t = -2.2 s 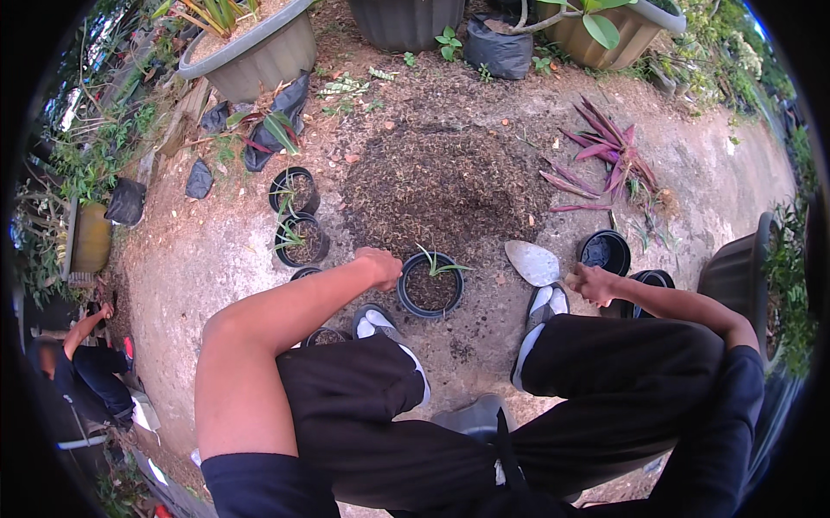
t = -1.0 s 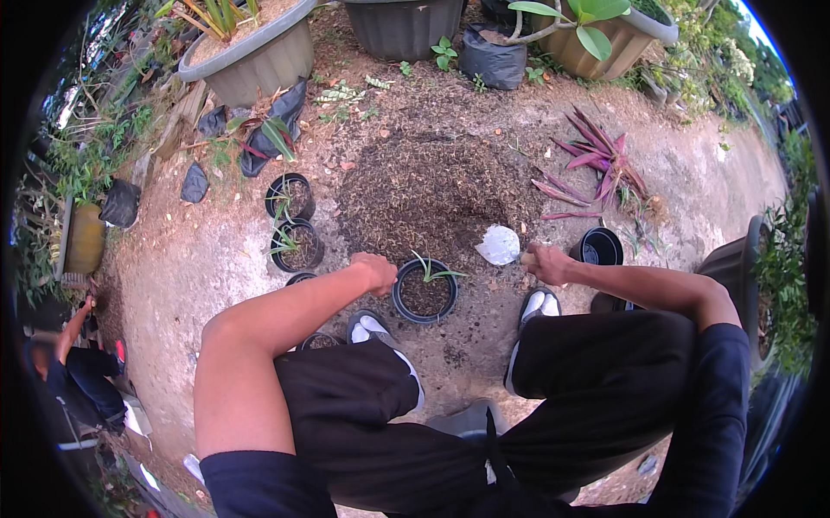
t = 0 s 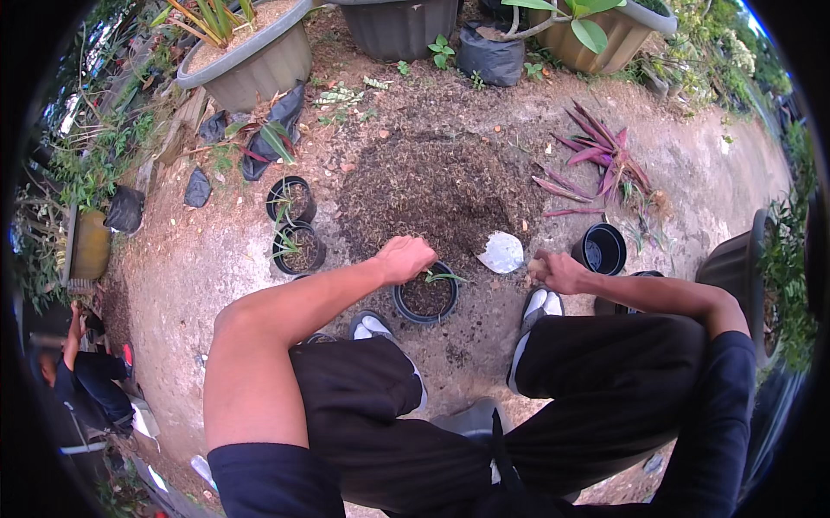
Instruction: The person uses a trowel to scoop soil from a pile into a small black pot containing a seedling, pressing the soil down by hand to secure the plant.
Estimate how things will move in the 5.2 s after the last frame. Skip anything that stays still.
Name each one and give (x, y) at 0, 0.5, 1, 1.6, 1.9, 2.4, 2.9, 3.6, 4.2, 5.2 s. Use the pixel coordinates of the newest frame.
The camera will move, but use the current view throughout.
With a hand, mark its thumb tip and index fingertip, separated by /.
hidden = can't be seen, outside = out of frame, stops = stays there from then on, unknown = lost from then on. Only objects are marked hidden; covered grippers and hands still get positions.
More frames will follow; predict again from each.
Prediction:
metal trowel with wooden handle: (511, 256) (496, 244) (479, 241) (467, 225) (509, 263) (488, 252) (506, 260) (492, 260) (480, 266) (499, 251)
left hand: (422, 267)/(422, 264) (416, 280)/(416, 279) (413, 284)/(418, 284) (412, 285)/(416, 284) (413, 283)/(415, 281) stops
right hand: (535, 274)/(540, 262) (540, 253)/(532, 233) (519, 245)/(509, 226) (516, 241)/(514, 222) (538, 281)/(543, 271) (507, 269)/(517, 266) (531, 273)/(536, 260) (531, 258)/(533, 248) (501, 263)/(517, 253) (532, 259)/(539, 249)

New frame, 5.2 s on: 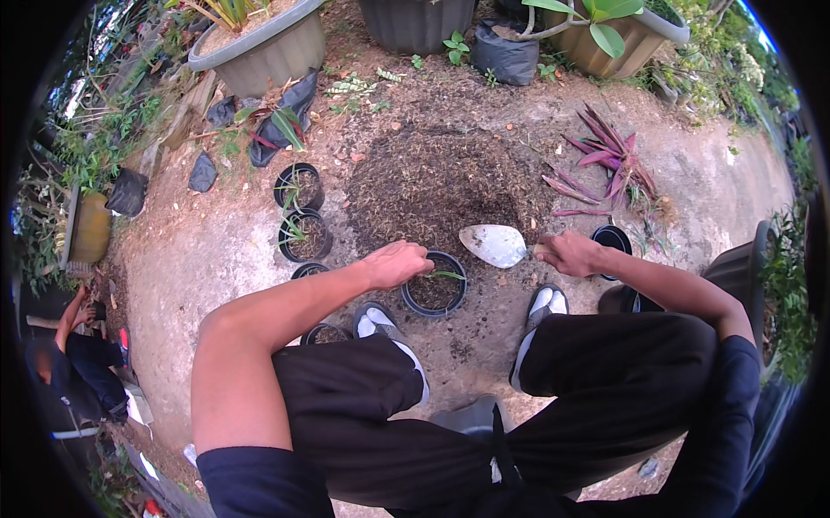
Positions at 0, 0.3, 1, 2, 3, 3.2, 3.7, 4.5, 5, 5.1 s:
metal trowel with wooden handle: (507, 247) (521, 257) (505, 248) (469, 238) (505, 247) (505, 243) (498, 255) (516, 243) (507, 252) (500, 253)
left hand: (418, 272)/(419, 269) (418, 270)/(420, 268) (414, 273)/(417, 270) (416, 276)/(419, 273) (381, 300)/(383, 292) (392, 293)/(389, 284) (392, 295)/(389, 285) (398, 300)/(387, 287) stops
right hand: (540, 257)/(546, 247) (544, 272)/(552, 264) (525, 263)/(533, 253) (508, 243)/(510, 227) (543, 260)/(534, 237) (555, 249)/(535, 220) (533, 272)/(536, 259) (547, 250)/(550, 233) (542, 248)/(546, 229) (536, 248)/(541, 230)

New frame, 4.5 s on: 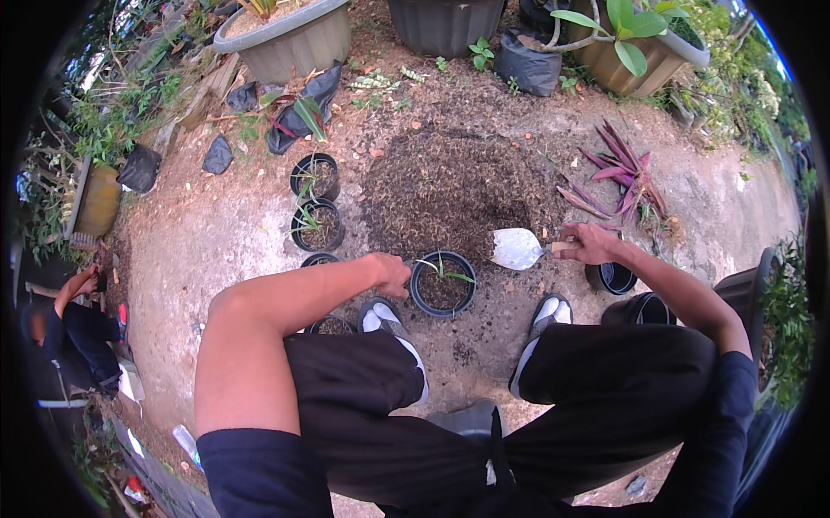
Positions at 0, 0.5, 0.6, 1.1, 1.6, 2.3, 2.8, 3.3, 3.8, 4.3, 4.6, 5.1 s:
metal trowel with wooden handle: (528, 250) (521, 257) (515, 257) (504, 251) (514, 269) (507, 254) (500, 239) stops
right hand: (557, 260)/(561, 243) (554, 256)/(558, 239) (548, 256)/(554, 238) (528, 246)/(547, 236) (552, 290)/(558, 281) (486, 260)/(478, 248) (492, 311)/(459, 293) (484, 297)/(476, 285) (482, 302)/(469, 294) (483, 307)/(479, 294) (467, 268)/(453, 254) (488, 284)/(475, 273)

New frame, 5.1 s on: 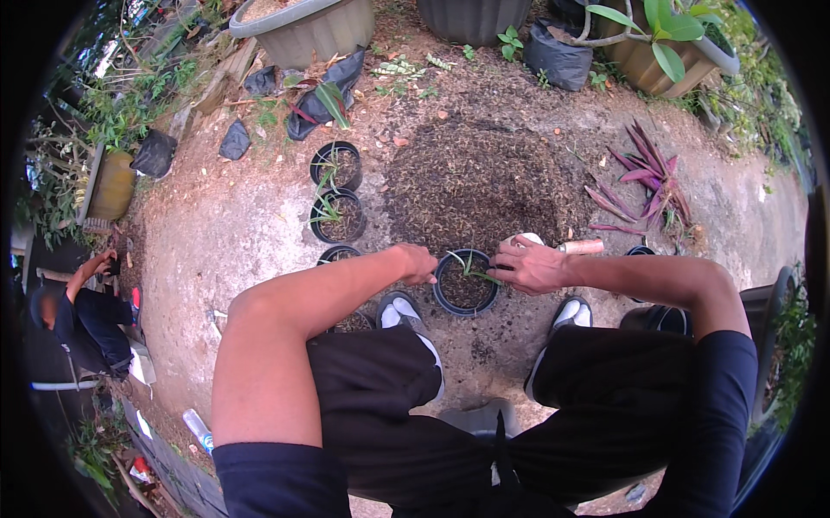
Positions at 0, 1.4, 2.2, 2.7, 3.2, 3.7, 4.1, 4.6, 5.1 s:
right hand: (512, 285)/(499, 273) (499, 297)/(470, 271) (491, 295)/(462, 267) (500, 306)/(471, 269) (501, 308)/(473, 270) (504, 325)/(480, 286) (509, 313)/(493, 285) (512, 313)/(498, 280) (516, 292)/(506, 284)

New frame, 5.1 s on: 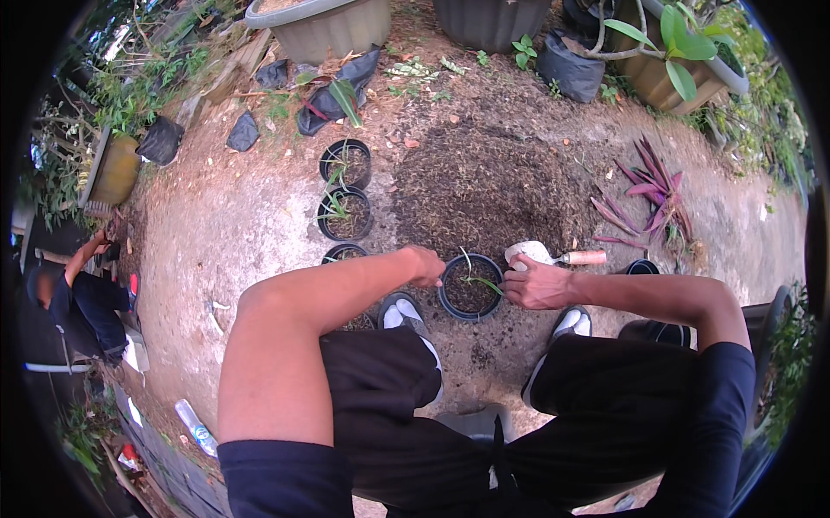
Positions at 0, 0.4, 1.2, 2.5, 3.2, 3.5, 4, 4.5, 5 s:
right hand: (519, 299)/(510, 290) (527, 306)/(498, 295) (517, 318)/(510, 303) (504, 325)/(470, 297) (478, 336)/(462, 290) (480, 325)/(464, 286) (473, 325)/(455, 283) (471, 325)/(456, 284) (471, 343)/(460, 303)

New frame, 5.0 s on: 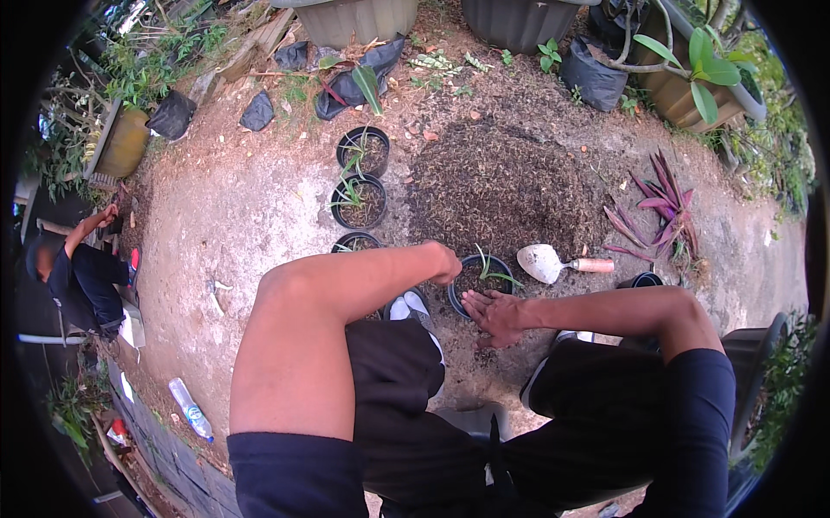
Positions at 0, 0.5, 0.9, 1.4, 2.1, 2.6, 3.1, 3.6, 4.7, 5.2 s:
right hand: (476, 341)/(467, 300) (482, 324)/(464, 291) (484, 327)/(462, 291) (493, 339)/(479, 296) (496, 348)/(483, 307) (499, 347)/(484, 305) (516, 343)/(496, 298) (521, 319)/(504, 291) (520, 293)/(503, 279) (525, 299)/(507, 283)

